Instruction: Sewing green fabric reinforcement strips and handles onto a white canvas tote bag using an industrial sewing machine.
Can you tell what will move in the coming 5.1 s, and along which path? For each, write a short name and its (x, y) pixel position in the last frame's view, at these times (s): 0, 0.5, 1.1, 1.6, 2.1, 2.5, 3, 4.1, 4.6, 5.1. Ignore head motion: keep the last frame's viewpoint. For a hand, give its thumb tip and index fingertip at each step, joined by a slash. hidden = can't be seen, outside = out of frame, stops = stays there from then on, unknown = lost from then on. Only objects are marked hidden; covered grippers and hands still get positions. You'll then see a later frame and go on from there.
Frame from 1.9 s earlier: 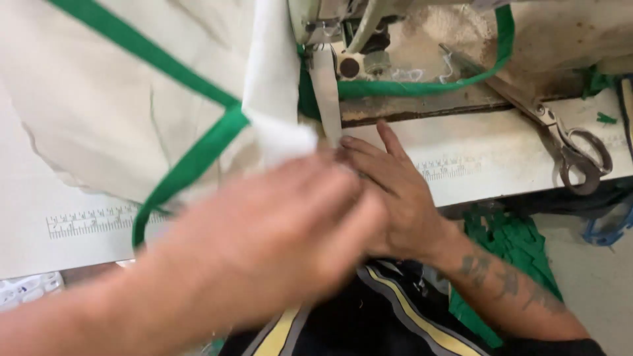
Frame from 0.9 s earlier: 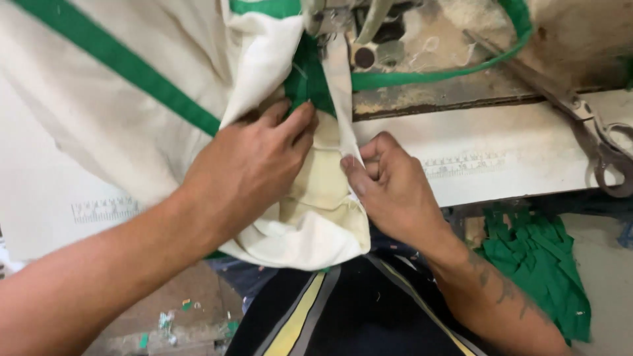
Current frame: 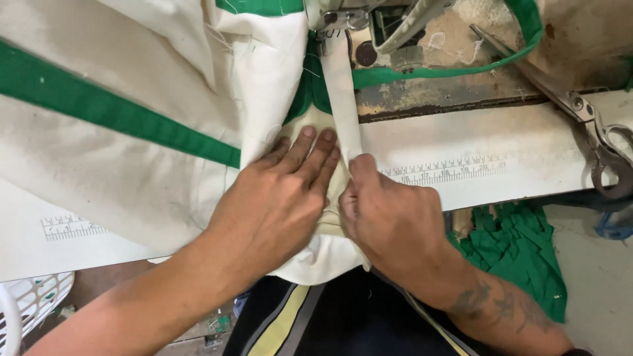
white canvas tote bag with green handles: (188, 138) (195, 133) (187, 124) (198, 126) (194, 123) (191, 121) (185, 90) (203, 128) (159, 110) (181, 141)
left hand: (308, 190)/(339, 148) (288, 186)/(330, 143) (320, 173)/(339, 133) (321, 184)/(331, 127) (327, 147)/(325, 130) (308, 160)/(331, 121) (306, 132)/(325, 84) (283, 220)/(280, 238) (344, 217)/(356, 178) (324, 186)/(321, 128)
right hand: (353, 185)/(359, 181) (354, 188)/(354, 170) (342, 171)/(352, 157) (338, 174)/(346, 127) (342, 175)/(337, 145) (337, 184)/(334, 143) (328, 150)/(330, 111) (344, 102)/(346, 70) (362, 156)/(371, 145) (348, 129)/(364, 126)

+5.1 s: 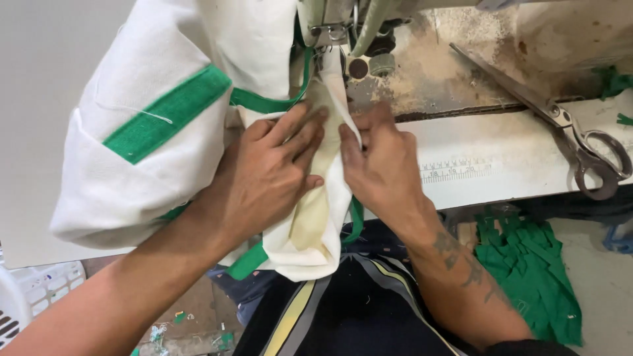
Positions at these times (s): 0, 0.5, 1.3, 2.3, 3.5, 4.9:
white canvas tote bag with green handles: (198, 138) (192, 132) (188, 135) (196, 128) (183, 143) (235, 200)
left hand: (322, 183)/(319, 130) (314, 180)/(322, 152) (311, 124)/(314, 116) (315, 118)/(308, 59) (294, 210)/(286, 115) (321, 142)/(298, 128)
right hand: (342, 130)/(357, 128) (332, 159)/(338, 141) (331, 162)/(330, 136) (328, 141)/(325, 120) (378, 191)/(374, 177) (368, 178)/(385, 166)

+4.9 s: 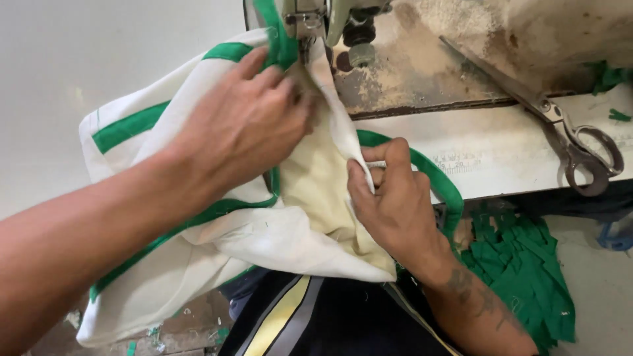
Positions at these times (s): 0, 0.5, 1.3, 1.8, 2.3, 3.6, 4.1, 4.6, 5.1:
white canvas tote bag with green handles: (218, 193) (214, 187) (206, 173) (197, 176) (192, 167) (173, 149) (205, 174) (197, 165) (197, 161)
left hand: (305, 135)/(282, 121) (250, 143)/(319, 111) (292, 167)/(324, 117) (286, 160)/(322, 117) (282, 155)/(304, 112) (304, 233)/(310, 180) (325, 282)/(313, 273) (270, 133)/(282, 108) (304, 167)/(320, 136)
right hand: (352, 172)/(370, 160) (354, 174)/(370, 177) (422, 173)/(417, 165) (320, 154)/(312, 97) (309, 151)/(307, 85) (373, 141)/(398, 80) (338, 183)/(366, 164) (330, 186)/(349, 176) (323, 198)/(327, 192)

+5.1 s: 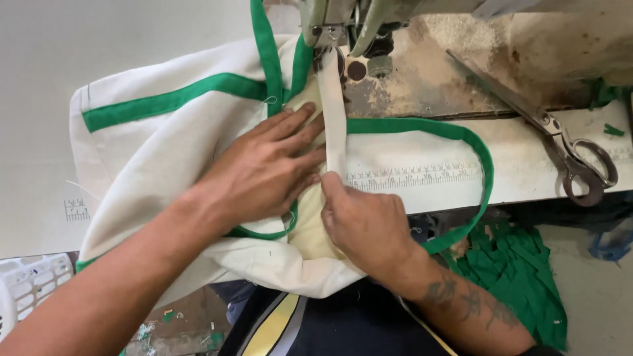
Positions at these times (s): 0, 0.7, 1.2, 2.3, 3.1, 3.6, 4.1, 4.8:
white canvas tote bag with green handles: (213, 168) (206, 165) (204, 171) (193, 151) (205, 152) (218, 156) (204, 148) (210, 183)
left hand: (318, 177)/(334, 147) (310, 172)/(330, 135) (301, 159)/(319, 128) (295, 138)/(321, 99) (295, 145)/(315, 100) (206, 111)/(158, 88) (278, 117)/(272, 90) (174, 144)/(156, 99)
right hand: (332, 207)/(337, 201) (329, 176)/(328, 125) (324, 176)/(327, 122) (326, 152)/(326, 99) (411, 115)/(415, 74) (324, 185)/(318, 130) unknown

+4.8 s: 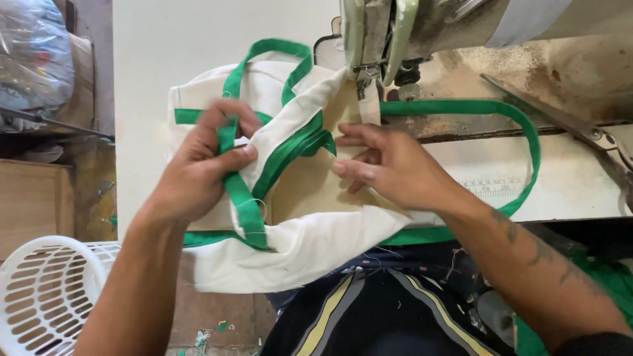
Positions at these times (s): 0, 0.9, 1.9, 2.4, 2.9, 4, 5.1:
white canvas tote bag with green handles: (277, 183) (288, 178) (273, 172) (272, 169) stops
left hand: (255, 152)/(246, 120) (291, 175)/(270, 128) (347, 123)/(343, 125) (363, 135)/(353, 132) (366, 154)/(358, 118) (374, 170)/(364, 107) (377, 153)/(365, 95)
right hand: (338, 163)/(337, 132) (454, 195)/(465, 177) (353, 219)/(373, 176) (380, 205)/(387, 179) (391, 170)/(401, 173) (386, 144)/(392, 154) (383, 155)/(394, 159)

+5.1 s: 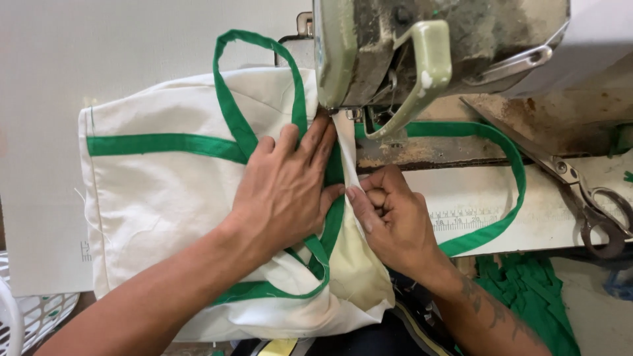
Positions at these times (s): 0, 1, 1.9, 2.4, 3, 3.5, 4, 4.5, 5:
white canvas tote bag with green handles: (218, 203) (213, 209) (205, 207) (204, 206) (203, 205) (202, 206) (205, 206) (204, 211) (196, 206)
left hand: (345, 187)/(333, 119) (345, 192)/(326, 127) (334, 193)/(318, 138) (332, 195)/(321, 136) (326, 186)/(321, 131) (325, 185)/(320, 130) (326, 186)/(320, 130) (317, 197)/(324, 147) (322, 191)/(309, 147)
right hand: (352, 192)/(364, 195) (344, 213)/(362, 208) (346, 247)/(349, 231) (340, 261)/(337, 235) (330, 190)/(330, 144) (329, 194)/(327, 153) (329, 195)/(327, 149) stops

